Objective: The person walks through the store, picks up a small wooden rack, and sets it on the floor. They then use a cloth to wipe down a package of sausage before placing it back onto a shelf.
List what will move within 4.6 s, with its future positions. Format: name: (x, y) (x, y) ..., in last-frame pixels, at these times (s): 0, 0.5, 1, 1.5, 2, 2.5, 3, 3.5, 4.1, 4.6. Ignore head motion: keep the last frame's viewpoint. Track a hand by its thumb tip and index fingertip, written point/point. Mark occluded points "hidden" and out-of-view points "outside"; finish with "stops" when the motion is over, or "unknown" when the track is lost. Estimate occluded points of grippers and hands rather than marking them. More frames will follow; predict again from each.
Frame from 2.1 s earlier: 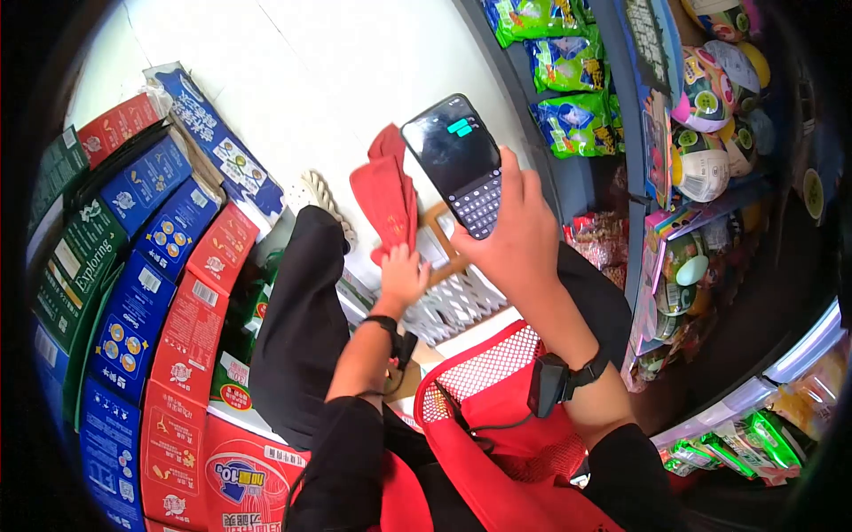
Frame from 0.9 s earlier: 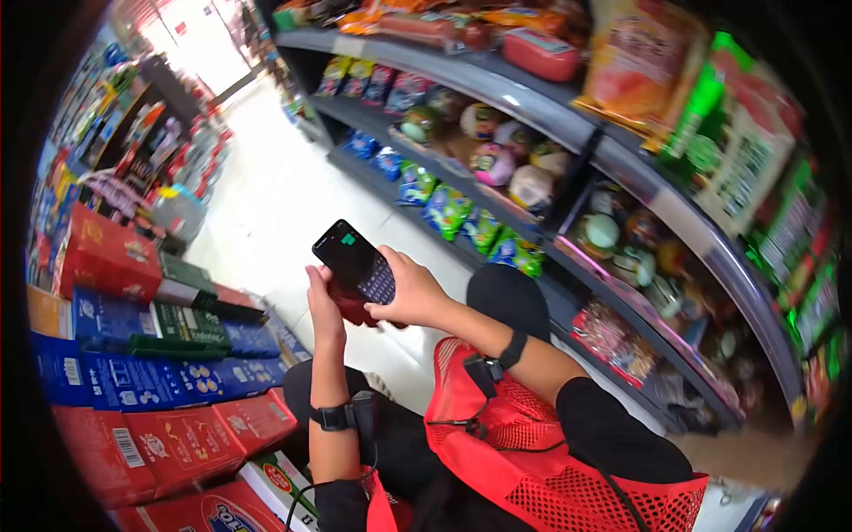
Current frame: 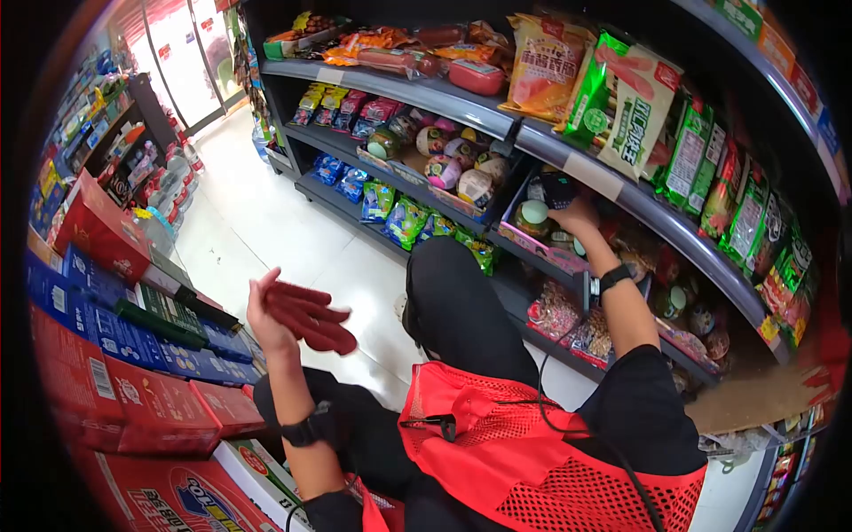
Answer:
black smartphone: (559, 190) (559, 194) (553, 191) (572, 213) (597, 221) (605, 224) (603, 231) (605, 236) (600, 241) (599, 241)
red cloth: (306, 317) (302, 338) (317, 321) (321, 293) (324, 303) (317, 300) (318, 307) (321, 306) stops
left hand: (250, 283)/(278, 269) (250, 298)/(273, 290) (263, 278)/(283, 273) (278, 258)/(294, 252) (269, 264)/(284, 259) (261, 268)/(276, 261) (261, 271)/(275, 263) (264, 269)/(278, 262) (286, 263)/(292, 250) (292, 271)/(282, 249)
right hand: (550, 213)/(569, 203) (551, 219)/(574, 196) (549, 218)/(564, 196) (555, 222)/(569, 234) (572, 229)/(599, 239) (580, 235)/(621, 239) (575, 245)/(593, 256) (576, 255)/(600, 257) (592, 248)/(613, 252) (418, 419)/(419, 392)

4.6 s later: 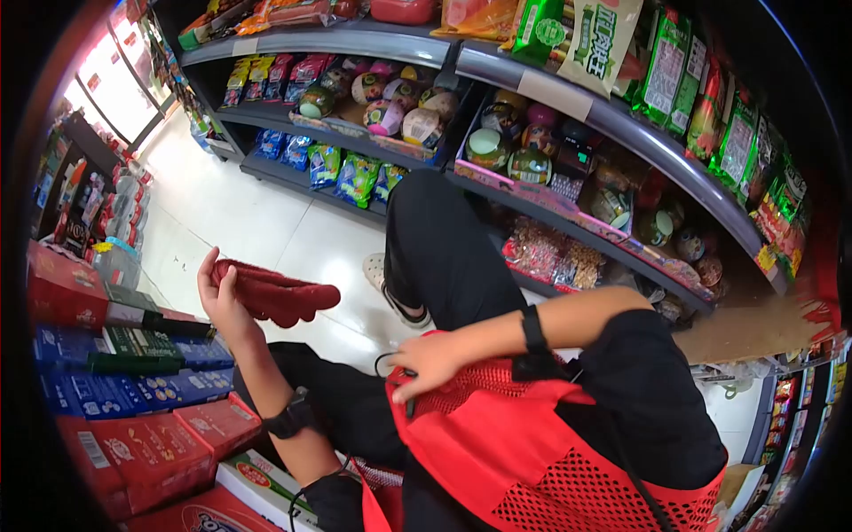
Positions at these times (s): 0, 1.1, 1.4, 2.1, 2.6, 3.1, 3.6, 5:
red cloth: (273, 295) (264, 328) (256, 329) (271, 327) (265, 327) (258, 270) (243, 248) (224, 226)
left hand: (230, 270)/(216, 248) (209, 300)/(196, 278) (209, 298)/(196, 277) (220, 295)/(208, 274) (237, 295)/(225, 266) (203, 251)/(206, 215) (208, 253)/(210, 253) (238, 198)/(230, 192)
right hand: (401, 398)/(398, 365) (381, 400)/(396, 391) (407, 423)/(424, 406) (548, 298)/(546, 317) (508, 267)/(504, 253) (247, 265)/(245, 251) (265, 231)/(274, 225) (231, 152)/(237, 147)

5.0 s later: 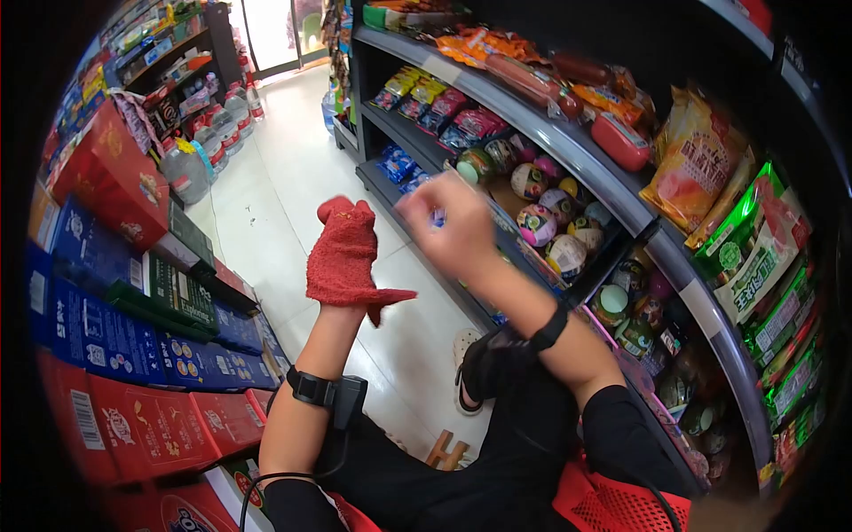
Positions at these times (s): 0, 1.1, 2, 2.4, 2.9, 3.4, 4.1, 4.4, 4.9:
red cloth: (346, 259) (311, 298) (301, 301) (306, 311) (262, 302) (310, 333) (320, 331) (289, 303) (320, 314)
sausage in clear wrapper: (522, 77) (340, 271) (331, 295) (329, 311) (321, 308) (306, 279) (294, 294) (313, 296) (327, 259)
left hand: (375, 240)/(369, 227) (339, 268)/(338, 247) (292, 259)/(311, 258) (307, 260)/(347, 268) (259, 362)/(282, 361) (276, 406)/(290, 405) (244, 335)/(258, 327) (292, 261)/(311, 253) (310, 269)/(308, 248)
right hand: (410, 206)/(420, 206) (355, 263)/(341, 286) (340, 296)/(344, 311) (347, 310)/(365, 293) (462, 314)/(467, 276) (464, 305)/(471, 270) (393, 261)/(401, 221) (339, 308)/(341, 274) (341, 278)/(354, 255)

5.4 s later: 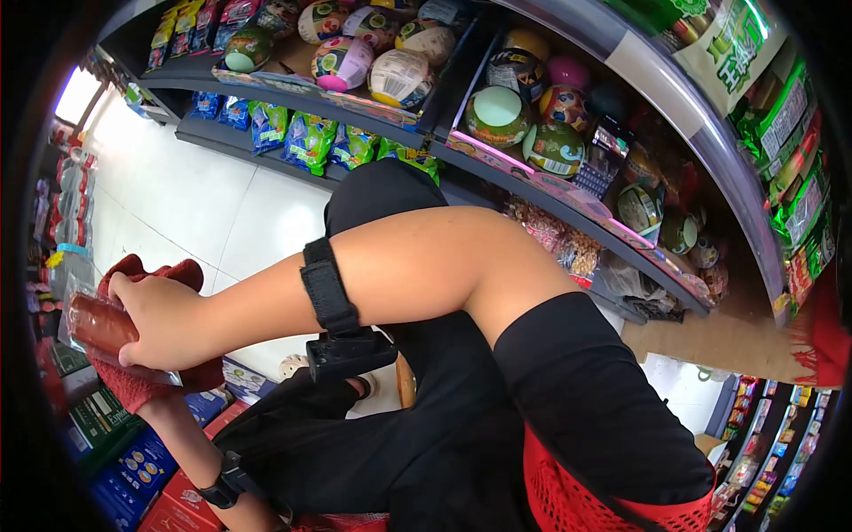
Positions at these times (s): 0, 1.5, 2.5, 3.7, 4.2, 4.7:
right hand: (134, 364)/(127, 307) (136, 339)/(137, 307) (158, 350)/(163, 329) (163, 364)/(167, 339) (162, 371)/(161, 335) (175, 378)/(176, 347)

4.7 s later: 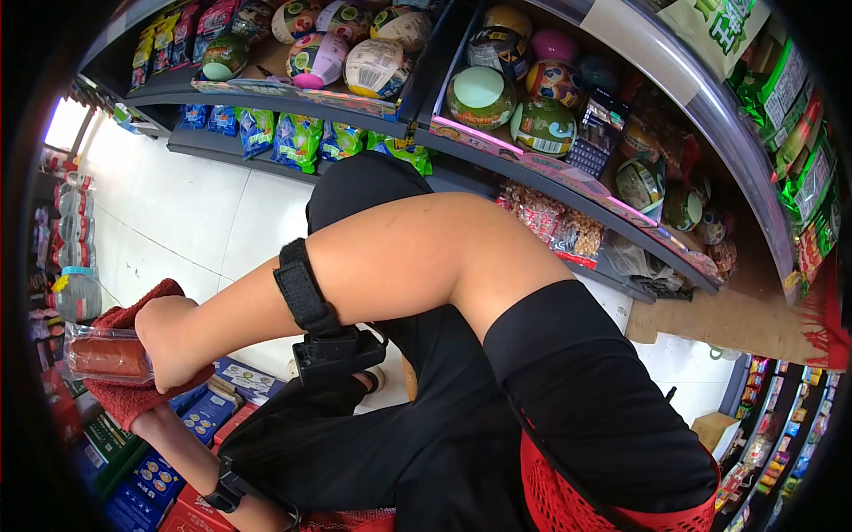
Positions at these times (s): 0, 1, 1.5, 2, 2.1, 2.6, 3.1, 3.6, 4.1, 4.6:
red cloth: (138, 379) (140, 382) (134, 382) (138, 382) (139, 382) (137, 381) (142, 379) (143, 380) (141, 368) (171, 336)
sausage in clear wrapper: (115, 356) (114, 356) (112, 356) (114, 355) (114, 355) (114, 354) (116, 350) (117, 349) (121, 343) (134, 330)
right hand: (176, 389)/(175, 358) (166, 367)/(166, 344) (168, 383)/(172, 345) (162, 393)/(161, 338) (163, 392)/(160, 338) (160, 383)/(166, 347) (163, 388)/(173, 354) (167, 376)/(175, 350) (165, 377)/(169, 329) (639, 150)/(649, 142)

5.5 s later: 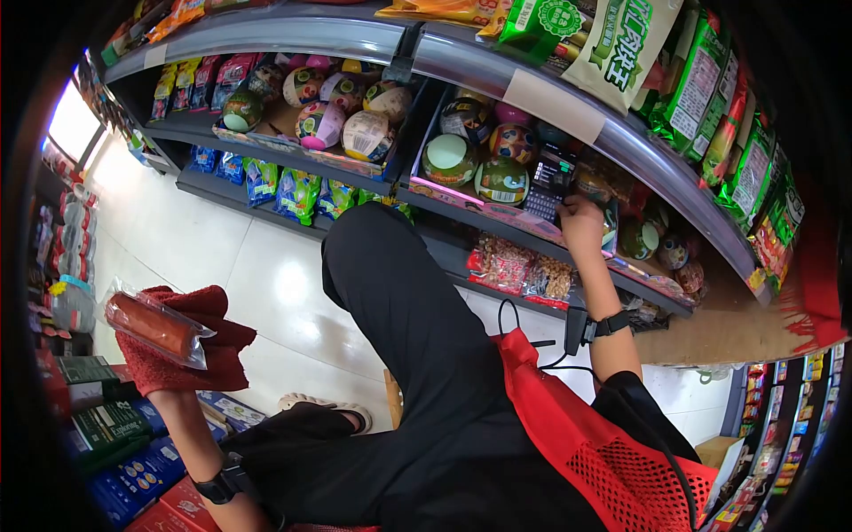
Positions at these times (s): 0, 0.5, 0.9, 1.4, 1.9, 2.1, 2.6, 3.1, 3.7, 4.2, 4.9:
red cloth: (184, 342) (184, 343) (183, 343) (182, 344) (183, 345) (182, 344) (183, 332) (160, 358) (149, 347) stops
sausage in clear wrapper: (154, 326) (155, 327) (156, 327) (154, 326) (155, 327) (155, 326) (154, 327) (145, 336) (164, 344) (132, 279) (217, 1)
left hand: (128, 315)/(146, 301) (128, 312)/(145, 302) (127, 322)/(144, 302) (128, 323)/(143, 301) (128, 324)/(142, 303) (127, 323)/(142, 303) (127, 300)/(154, 279) (113, 334)/(128, 308) (127, 324)/(134, 302) (153, 316)/(149, 321) (143, 313)/(149, 332)
right hand: (558, 206)/(566, 203) (553, 203)/(567, 198) (534, 194)/(559, 189) (561, 197)/(567, 194) (560, 196)/(566, 193) (560, 197)/(565, 196) (423, 269)/(407, 256) (178, 377)/(174, 329) (203, 383)/(190, 347) (163, 318)/(166, 289) (227, 2)/outside

